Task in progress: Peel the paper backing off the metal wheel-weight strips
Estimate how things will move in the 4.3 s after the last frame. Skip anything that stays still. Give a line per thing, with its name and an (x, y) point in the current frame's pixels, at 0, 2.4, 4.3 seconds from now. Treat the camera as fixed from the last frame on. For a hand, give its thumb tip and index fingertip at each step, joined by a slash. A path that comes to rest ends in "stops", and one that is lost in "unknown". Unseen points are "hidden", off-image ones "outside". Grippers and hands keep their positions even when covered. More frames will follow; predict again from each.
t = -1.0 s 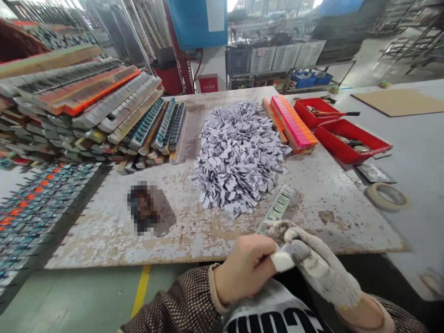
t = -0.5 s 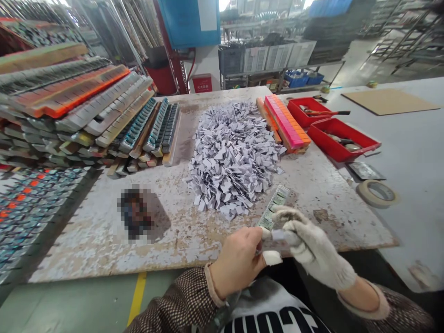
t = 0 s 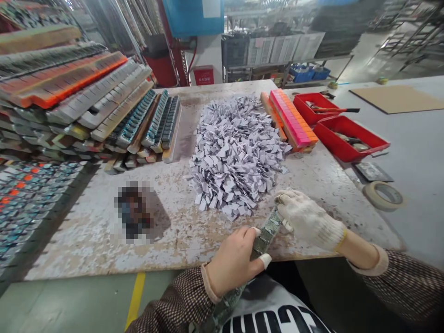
green metal weight strip: (257, 248) (248, 262) (247, 268)
small white paper piece: hidden (266, 250) (266, 235)
left hand: (265, 259)/(261, 239) (266, 244)/(269, 242) (262, 234)/(251, 242)
right hand: (284, 213)/(277, 211) (276, 226)/(264, 210) (284, 227)/(277, 206)

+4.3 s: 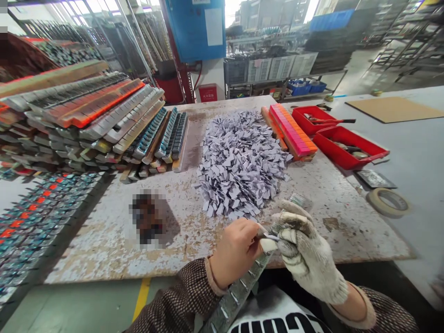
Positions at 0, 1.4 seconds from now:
green metal weight strip: (255, 268) (266, 251)
left hand: (269, 236)/(258, 245) (274, 268)/(270, 242)
right hand: (288, 228)/(281, 210) (292, 209)/(284, 206)

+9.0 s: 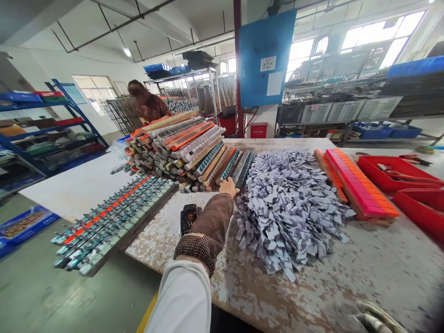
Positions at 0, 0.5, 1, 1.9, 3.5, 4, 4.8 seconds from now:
teal metal weight strip: (239, 168) (243, 176) outside (376, 313) (364, 306) (357, 304) (349, 302)
left hand: (237, 186)/(232, 182) (240, 197)/(239, 196) outside outside/(276, 322) outside outside outside/(274, 312)

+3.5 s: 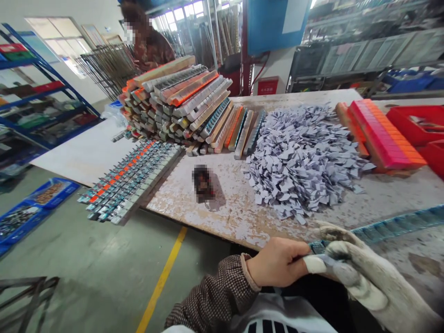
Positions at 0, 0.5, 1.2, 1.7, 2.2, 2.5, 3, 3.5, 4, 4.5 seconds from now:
teal metal weight strip: (382, 231) (372, 231) (360, 231) (372, 229) (375, 230) (377, 231) (381, 230) stops
small white paper piece: (329, 265) (337, 279) (321, 254) hidden hidden hidden hidden hidden hidden hidden
small white paper piece: hidden hidden hidden hidden hidden hidden hidden (317, 258) (341, 284) (328, 283)
left hand: (332, 274)/(298, 269) (339, 295)/(309, 290) (293, 274)/(284, 243) (302, 271)/(297, 255) (293, 254)/(285, 231) (261, 202)/(258, 197) (273, 225)/(276, 220) (315, 263)/(294, 268) (344, 300)/(311, 295) (328, 291)/(313, 286)

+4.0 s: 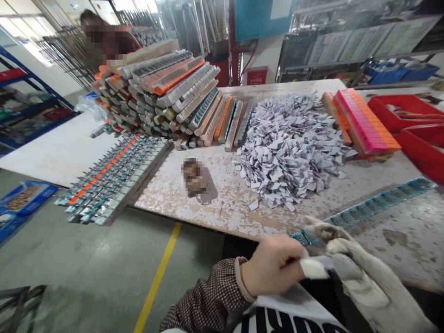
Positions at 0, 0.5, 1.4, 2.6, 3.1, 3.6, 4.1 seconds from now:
small white paper piece: (326, 264) (315, 264) hidden (295, 225) (314, 249) (323, 258) (328, 241)
left hand: (329, 278)/(300, 276) (315, 271)/(301, 268) (195, 191)/(188, 182) (285, 227)/(290, 221) (324, 260)/(292, 262) (330, 266)/(302, 268) (312, 260)/(299, 243)

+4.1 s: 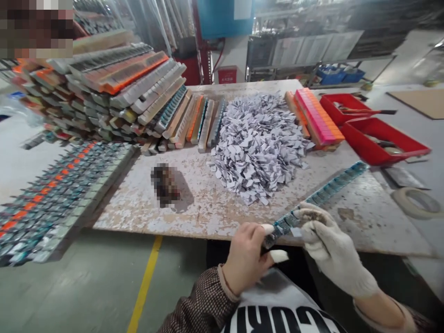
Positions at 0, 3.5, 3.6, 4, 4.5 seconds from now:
teal metal weight strip: (319, 200) (317, 202) (313, 202) (316, 202) (305, 209)
left hand: (285, 253)/(274, 238) (292, 258)/(276, 232) (284, 254)/(273, 229) (274, 249)/(271, 230) (266, 226)/(258, 214)

